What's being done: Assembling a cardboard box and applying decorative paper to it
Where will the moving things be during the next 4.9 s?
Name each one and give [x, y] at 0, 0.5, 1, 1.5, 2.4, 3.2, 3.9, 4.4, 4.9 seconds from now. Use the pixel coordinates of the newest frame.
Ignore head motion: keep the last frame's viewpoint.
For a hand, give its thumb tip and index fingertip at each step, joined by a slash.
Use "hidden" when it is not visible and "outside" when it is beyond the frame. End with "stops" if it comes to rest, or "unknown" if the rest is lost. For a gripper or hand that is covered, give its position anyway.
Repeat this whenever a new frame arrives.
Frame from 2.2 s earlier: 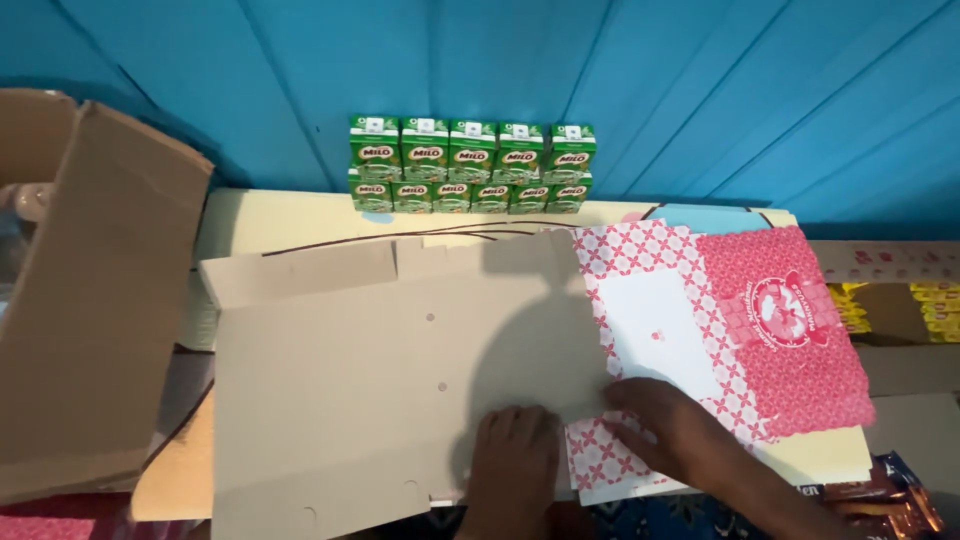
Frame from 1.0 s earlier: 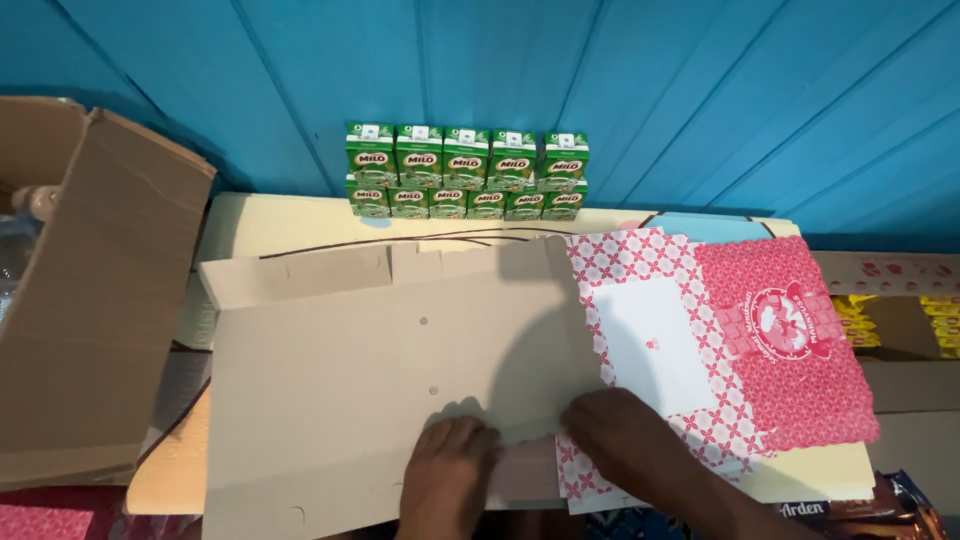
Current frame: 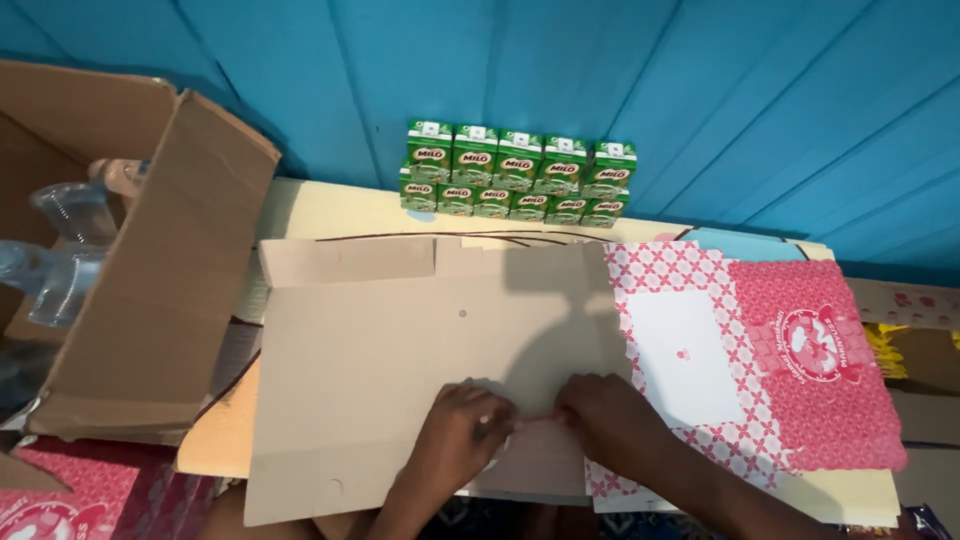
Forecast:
flat cardboard box blank with pink printed side: [438, 370] [449, 371] [452, 371] [446, 372] [436, 370] [428, 369] [444, 378] [563, 391] [587, 366]
left hand: [509, 426]/[511, 418] [518, 413]/[519, 408] [520, 413]/[524, 411] [509, 414]/[517, 404] [502, 415]/[509, 408] [499, 412]/[507, 408] [533, 416]/[543, 407] [703, 373]/[662, 379] [694, 331]/[685, 333]
right hand: [562, 422]/[565, 415] [538, 422]/[550, 411] [522, 438]/[551, 413] [532, 440]/[558, 410] [558, 439]/[584, 409] [585, 425]/[607, 409] [660, 391]/[647, 389] [723, 325]/[723, 310] [708, 387]/[717, 340]

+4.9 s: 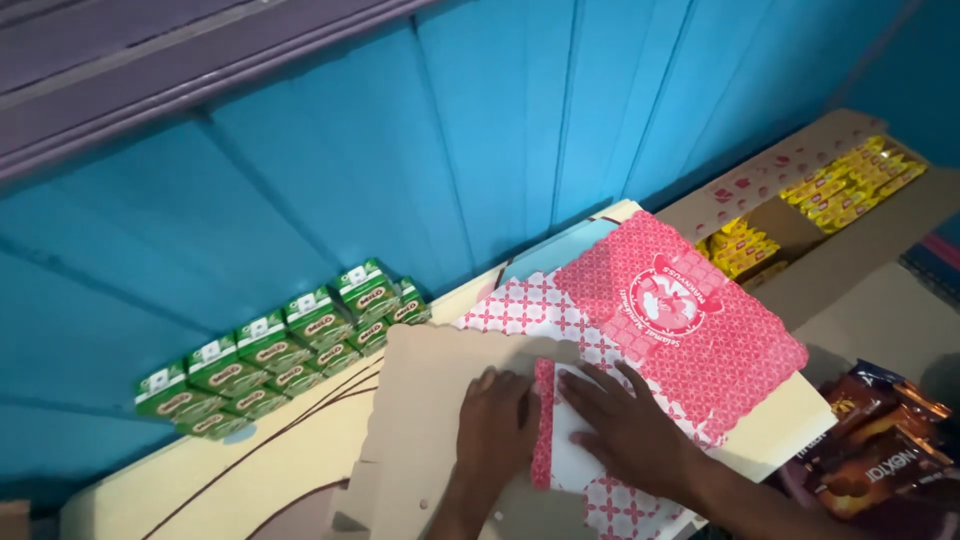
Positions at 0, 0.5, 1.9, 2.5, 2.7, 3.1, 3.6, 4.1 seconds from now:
right hand: [576, 436]/[565, 385] [566, 414]/[555, 367] [566, 451]/[555, 401] [567, 471]/[556, 428] [572, 481]/[557, 437] [566, 490]/[559, 460] [564, 503]/[555, 473] [564, 484]/[558, 459]

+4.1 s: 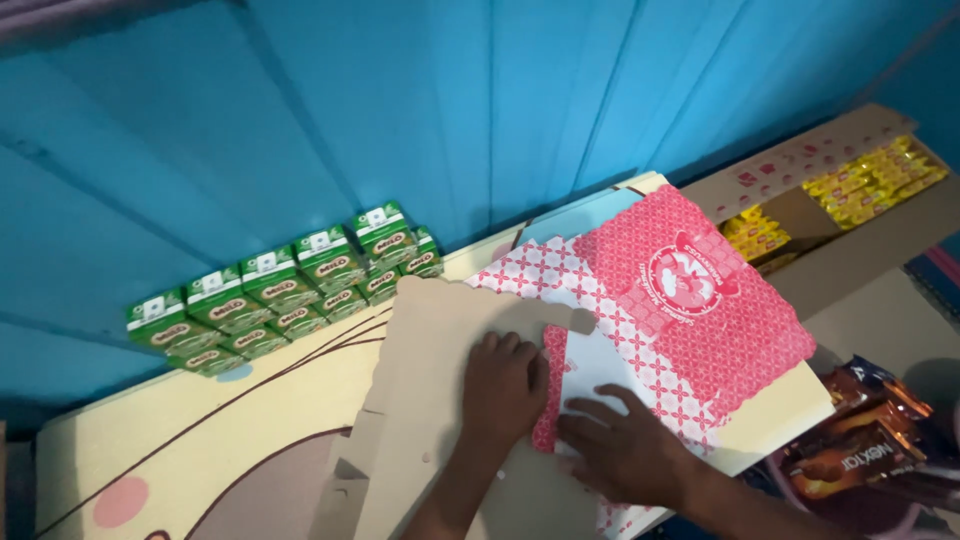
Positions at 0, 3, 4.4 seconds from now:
flat cardboard box blank with pink printed side: [462, 465] outside [450, 465]
left hand: [541, 359]/[533, 364] outside [536, 377]/[532, 374]
right hand: [567, 466]/[563, 439] outside [570, 397]/[553, 368]

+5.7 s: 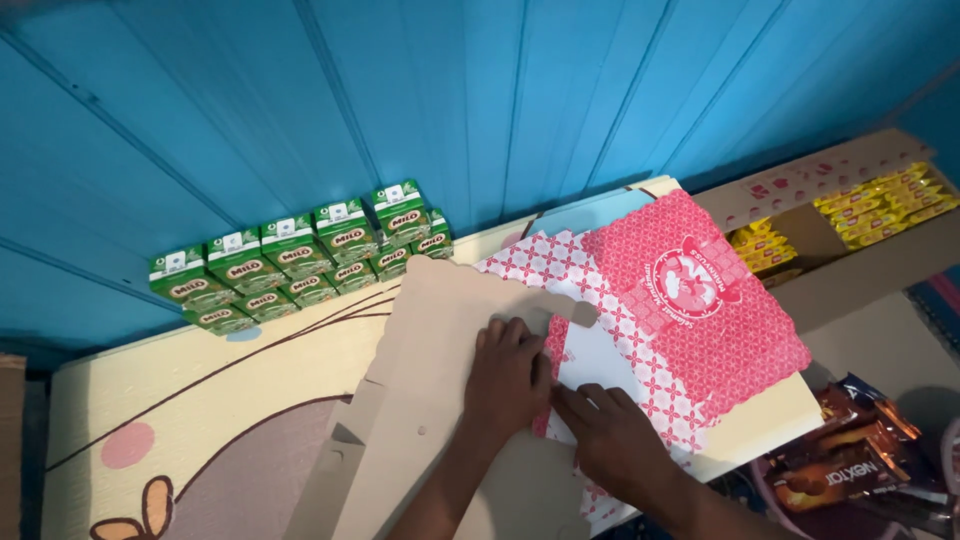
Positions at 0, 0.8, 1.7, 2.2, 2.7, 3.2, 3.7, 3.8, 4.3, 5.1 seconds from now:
flat cardboard box blank with pink printed side: [450, 453] [466, 464] [670, 406] [538, 411] [554, 408] [545, 405] [554, 401] stops
left hand: [543, 358]/[541, 352] [519, 357]/[514, 352] outside outside/[354, 504] [414, 381]/[418, 346] [420, 371]/[427, 364] [422, 396]/[443, 380] [403, 387]/[425, 359] [403, 386]/[422, 369] [389, 407]/[418, 383]
right hand: [578, 448]/[552, 397] [568, 406]/[580, 390] [819, 286]/[790, 274] [465, 323]/[436, 287] [464, 451]/[458, 378] [439, 453]/[447, 377] [439, 448]/[449, 378] [439, 446]/[449, 374] [429, 449]/[433, 380] [425, 448]/[424, 382]

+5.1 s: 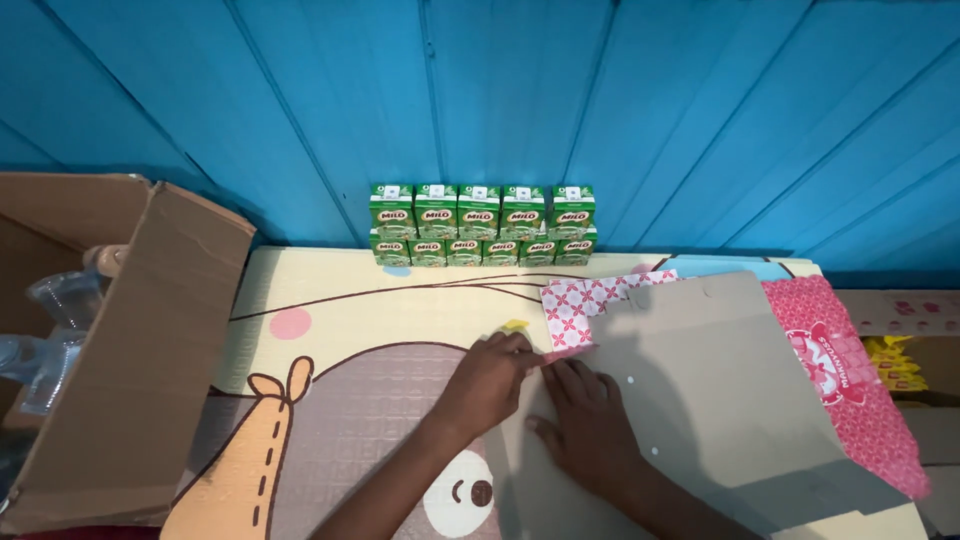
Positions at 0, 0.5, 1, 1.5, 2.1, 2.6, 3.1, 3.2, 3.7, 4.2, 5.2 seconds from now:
left hand: [518, 376]/[548, 363] [489, 360]/[511, 346] [489, 363]/[509, 355] [481, 369]/[498, 362] [482, 372]/[492, 355] [464, 383]/[490, 360] [497, 383]/[514, 370] [494, 386]/[520, 364] [491, 393]/[514, 366] [503, 383]/[509, 364] [502, 382]/[508, 365]
right hand: [534, 425]/[548, 367] [526, 430]/[521, 371] [516, 427]/[519, 371] [513, 425]/[509, 373] [498, 420]/[495, 370] [501, 425]/[495, 386] [579, 374]/[570, 355] [577, 375]/[567, 355] [540, 406]/[527, 365] [551, 389]/[549, 355] [571, 381]/[574, 365]

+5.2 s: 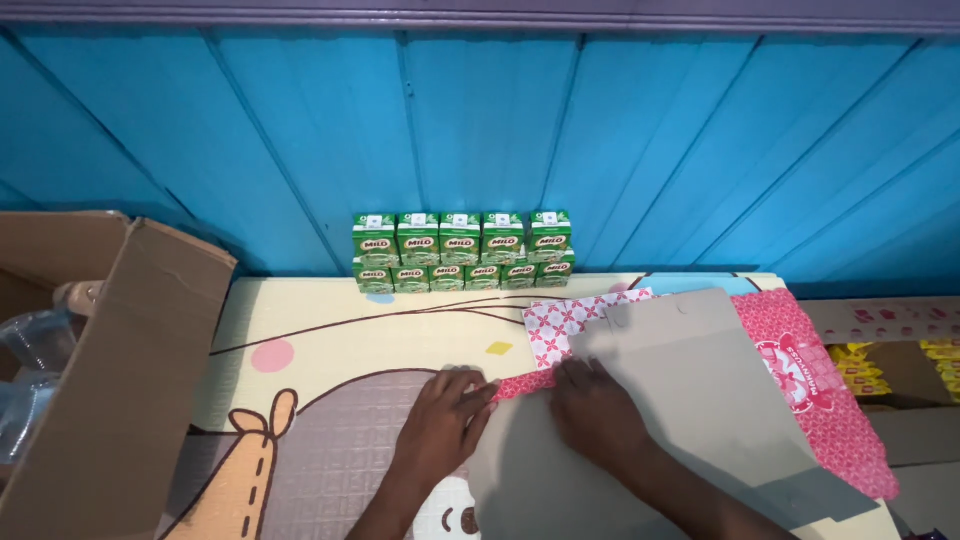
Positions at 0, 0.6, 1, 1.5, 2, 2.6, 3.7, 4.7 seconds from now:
left hand: [490, 408]/[496, 390] [495, 409]/[487, 360] [492, 408]/[482, 353] [489, 408]/[482, 356] [413, 398]/[386, 343] [398, 476]/[346, 425] [405, 363]/[381, 319] [339, 359]/[313, 323]
right hand: [558, 404]/[561, 388] [530, 416]/[521, 382] [517, 420]/[503, 393] [512, 413]/[497, 380] [523, 428]/[506, 389] stops

